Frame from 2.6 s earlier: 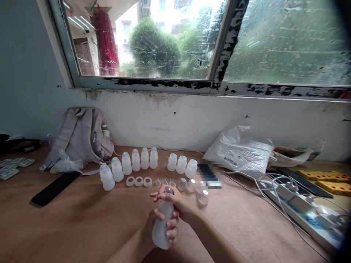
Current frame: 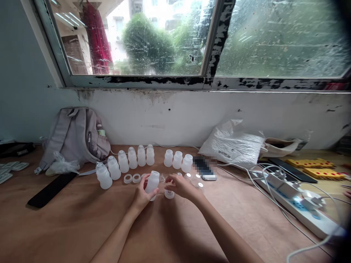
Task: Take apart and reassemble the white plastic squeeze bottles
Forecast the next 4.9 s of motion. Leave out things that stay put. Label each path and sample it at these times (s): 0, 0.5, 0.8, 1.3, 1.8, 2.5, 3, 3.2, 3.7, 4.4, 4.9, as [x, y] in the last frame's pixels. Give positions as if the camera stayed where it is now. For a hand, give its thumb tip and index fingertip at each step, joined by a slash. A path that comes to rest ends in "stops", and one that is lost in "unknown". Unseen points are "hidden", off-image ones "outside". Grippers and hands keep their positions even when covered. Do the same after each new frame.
white plastic bottle: [152, 183] [155, 172] [159, 159] stops
white screw ring: [169, 194] [169, 193] [169, 193] [169, 193] [169, 193] [167, 192] [164, 198] [165, 200] [139, 190] [125, 187] [125, 187]
clear silicone nipple: [169, 188] [169, 191] [169, 191] [169, 191] [169, 191] [168, 188] [166, 197] [167, 199] [164, 190] [154, 188] [155, 188]
left hand: [158, 189]/[152, 176] [158, 188]/[148, 172] [154, 188]/[153, 177] [153, 190]/[154, 180] [147, 187]/[148, 177] [152, 189]/[155, 184] [164, 205]/[168, 192] [166, 207]/[169, 195] [141, 194]/[140, 185] [126, 190]/[123, 183] [126, 191]/[123, 182]
right hand: [167, 186]/[167, 184] [159, 168]/[159, 168] [162, 152]/[162, 152] [160, 152]/[160, 152] [155, 171]/[155, 173] [164, 184]/[167, 181] [166, 197]/[170, 200] [164, 202]/[170, 202] [164, 193]/[164, 188] [158, 188]/[156, 187] [157, 188]/[157, 186]

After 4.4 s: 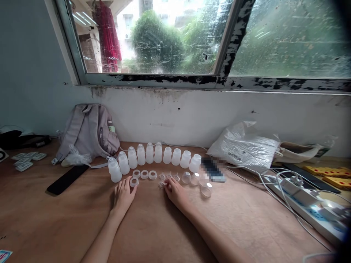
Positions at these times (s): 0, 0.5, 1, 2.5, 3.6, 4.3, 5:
white plastic bottle: [159, 154] [159, 154] [159, 154] [169, 203] [162, 190] [164, 192] [158, 199]
white screw ring: [159, 146] [159, 146] [159, 146] [180, 194] [171, 181] [169, 179] [167, 180]
clear silicone nipple: hidden hidden hidden [186, 192] [177, 177] [172, 175] [171, 177]
clear plastic cap: [159, 144] [159, 144] [159, 144] [187, 193] [200, 187] stops
left hand: [135, 185]/[132, 178] [135, 185]/[132, 177] [138, 186]/[140, 180] [169, 213]/[169, 193] [161, 189]/[165, 192] [169, 201]/[166, 193] [152, 199]/[164, 204]
right hand: [167, 185]/[165, 184] [165, 185]/[165, 184] [165, 184]/[165, 183] [186, 189]/[185, 188] [196, 187]/[198, 182] [165, 173]/[168, 176] [164, 186]/[158, 174]

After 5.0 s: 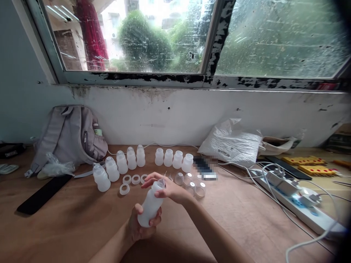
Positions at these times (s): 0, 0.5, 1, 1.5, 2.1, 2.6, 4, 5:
white plastic bottle: [150, 207] [148, 195] [148, 197] [148, 194] [143, 180] [147, 182] [150, 157] [150, 157]
white screw ring: [159, 186] [159, 180] [159, 183] [159, 179] [164, 203] [163, 201] [163, 201] [159, 204]
clear silicone nipple: [162, 183] [163, 176] [164, 178] [164, 176] [164, 197] [163, 199] [163, 199] [161, 202]
left hand: [144, 208]/[156, 213] [146, 202]/[155, 197] [145, 201]/[155, 198] [146, 194]/[153, 196] [143, 183]/[143, 177] [149, 190]/[144, 180] [145, 188]/[147, 184] [162, 213]/[164, 198]
right hand: [155, 194]/[148, 180] [164, 173]/[165, 176] [166, 177]/[166, 177] [166, 171]/[167, 175] [166, 198]/[164, 198] [155, 175]/[156, 173] [156, 171]/[158, 175] [162, 203]/[163, 206]

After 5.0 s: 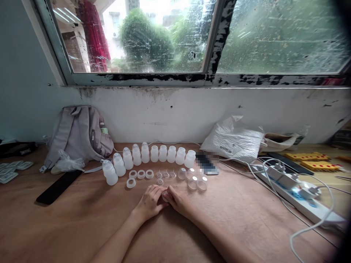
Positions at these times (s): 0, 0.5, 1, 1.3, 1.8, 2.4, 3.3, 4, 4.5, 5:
white plastic bottle: [145, 153] [145, 153] [145, 153] [145, 153] [145, 153] [145, 153] [145, 153] [147, 160] [165, 200] [167, 211]
white screw ring: [163, 196] [164, 195] [163, 195] [155, 188] [142, 184] stops
white screw ring: [145, 146] [145, 146] [145, 146] [145, 146] [145, 146] [145, 146] [145, 146] [150, 155] [175, 194] [180, 200]
clear silicone nipple: [166, 194] [166, 194] [167, 195] [171, 186] [168, 181] [168, 181] hidden [167, 181] stops
clear plastic cap: [145, 144] [145, 144] [145, 144] [145, 144] [145, 144] [145, 144] [145, 144] [161, 167] [180, 192] [186, 196]
left hand: [166, 204]/[168, 190] [165, 202]/[167, 190] [163, 202]/[165, 190] [156, 193]/[156, 184] [144, 184]/[138, 174] [143, 183]/[139, 171] [143, 180]/[141, 171] [144, 179]/[140, 168] [165, 208]/[167, 188] [171, 216]/[173, 214]
right hand: [166, 195]/[168, 198] [169, 193]/[168, 195] [170, 198]/[167, 192] [171, 189]/[171, 184] [170, 182]/[169, 180] [169, 182]/[168, 178] [154, 163]/[151, 153] [150, 159]/[147, 153] [175, 190]/[176, 191] [184, 188]/[186, 200]

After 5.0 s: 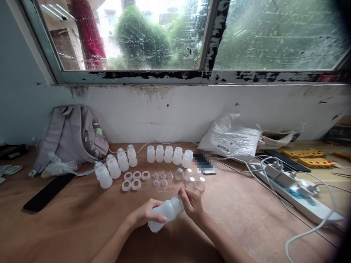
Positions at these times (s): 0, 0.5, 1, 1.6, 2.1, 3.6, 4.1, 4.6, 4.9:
white plastic bottle: [163, 216] [150, 207] [150, 196] [169, 214] [160, 213] [152, 183] [140, 168] [140, 156] [139, 156]
white screw ring: [177, 204] [163, 193] [157, 181] [176, 196] [169, 192] [168, 197] stops
clear silicone nipple: [180, 200] [167, 188] [160, 175] [180, 194] [173, 188] [168, 195] stops
clear plastic cap: [182, 199] [187, 182] [182, 183] stops
left hand: [166, 221]/[169, 218] [150, 201]/[164, 207] [151, 193]/[161, 192] [175, 222]/[173, 214] [156, 202]/[173, 213] [154, 191]/[150, 180] [142, 181]/[134, 169] [140, 185]/[137, 174] [141, 185]/[137, 173]
right hand: [181, 190]/[183, 203] [183, 181]/[185, 175] [181, 181]/[180, 177] [168, 193]/[168, 193] [171, 195]/[166, 187] [166, 186]/[164, 176] [145, 161]/[145, 161] [141, 152]/[140, 152] [141, 151]/[139, 151]

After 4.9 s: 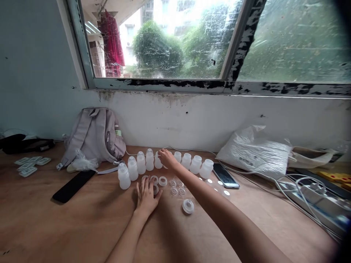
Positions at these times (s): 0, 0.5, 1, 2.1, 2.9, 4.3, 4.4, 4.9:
white screw ring: [188, 207] [187, 205] [183, 209] [182, 210] [179, 207] [164, 190] stops
clear silicone nipple: [189, 205] [189, 202] [186, 208] [185, 209] [184, 207] [190, 192] stops
left hand: [160, 190]/[155, 177] [163, 190]/[166, 184] [179, 213]/[187, 203] [185, 218]/[185, 206] [181, 214]/[182, 203] [163, 194]/[164, 189] stops
right hand: [160, 156]/[158, 155] [184, 198]/[186, 196] [186, 210]/[187, 214] [187, 210]/[187, 209] [188, 212]/[186, 204] [193, 195]/[189, 189] [193, 194]/[189, 188] [193, 194]/[191, 184]

